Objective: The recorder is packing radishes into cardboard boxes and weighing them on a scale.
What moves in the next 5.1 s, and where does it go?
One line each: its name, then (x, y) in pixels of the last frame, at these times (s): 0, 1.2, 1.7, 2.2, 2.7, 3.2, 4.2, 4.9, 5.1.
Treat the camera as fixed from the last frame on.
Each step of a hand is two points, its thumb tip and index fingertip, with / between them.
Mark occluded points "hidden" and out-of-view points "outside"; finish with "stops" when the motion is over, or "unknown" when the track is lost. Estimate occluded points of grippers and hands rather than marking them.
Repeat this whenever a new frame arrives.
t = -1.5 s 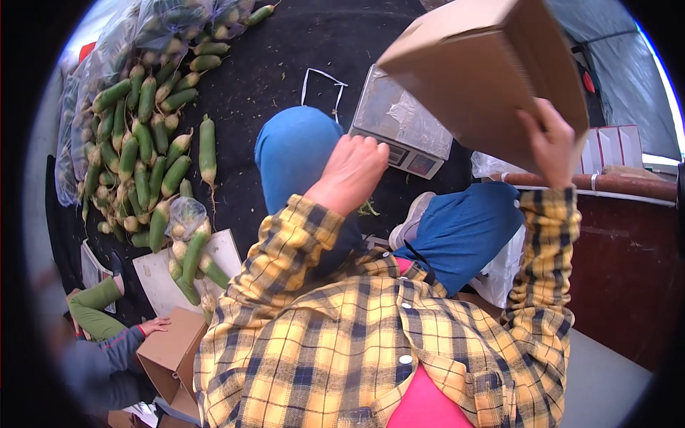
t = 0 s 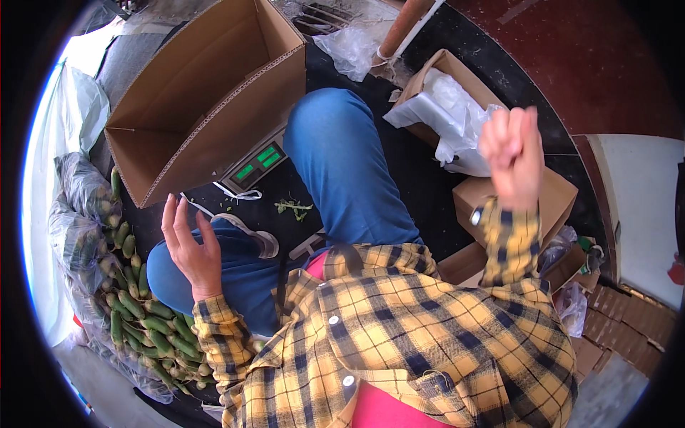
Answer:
clear plastic bag: (449, 116) (470, 123) (461, 121) (450, 111) (315, 151) (343, 159) (342, 163) (339, 158) (332, 164)
left hand: (196, 215)/(183, 197) (213, 206)/(207, 189) (427, 148)/(449, 108) (445, 165)/(448, 158) (317, 226)/(326, 201) (330, 226)/(324, 197) (385, 200)/(339, 134) (376, 195)/(349, 165) (367, 203)/(358, 202)
right hand: (527, 124)/(511, 156) (517, 117)/(517, 116) (478, 145)/(471, 138) (459, 153)/(464, 147) (426, 167)/(410, 164) (408, 132)/(402, 124) (420, 146)/(407, 149) (384, 177)/(398, 176) (360, 205)/(378, 191)

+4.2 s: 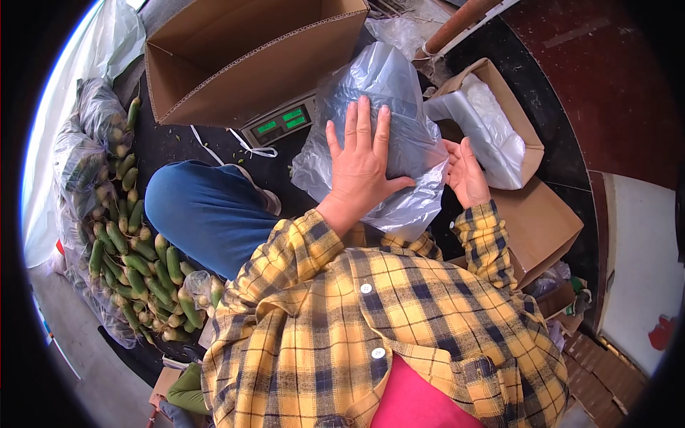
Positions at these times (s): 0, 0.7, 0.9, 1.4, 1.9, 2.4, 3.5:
clear plastic bag: (375, 139) (378, 131) (368, 135) (351, 118) (273, 132) (261, 60) (246, 50)
left hand: (410, 185)/(385, 107) (410, 174)/(393, 138) (402, 179)/(390, 177) (233, 174)/(227, 178) (234, 136)/(223, 103) (124, 115)/(122, 99) (158, 31)/(155, 35)
right hand: (455, 142)/(441, 141) (422, 160)/(433, 162) (390, 180)/(412, 171) (476, 86)/(477, 91) (343, 108)/(343, 104) outside (216, 18)/(238, 10)

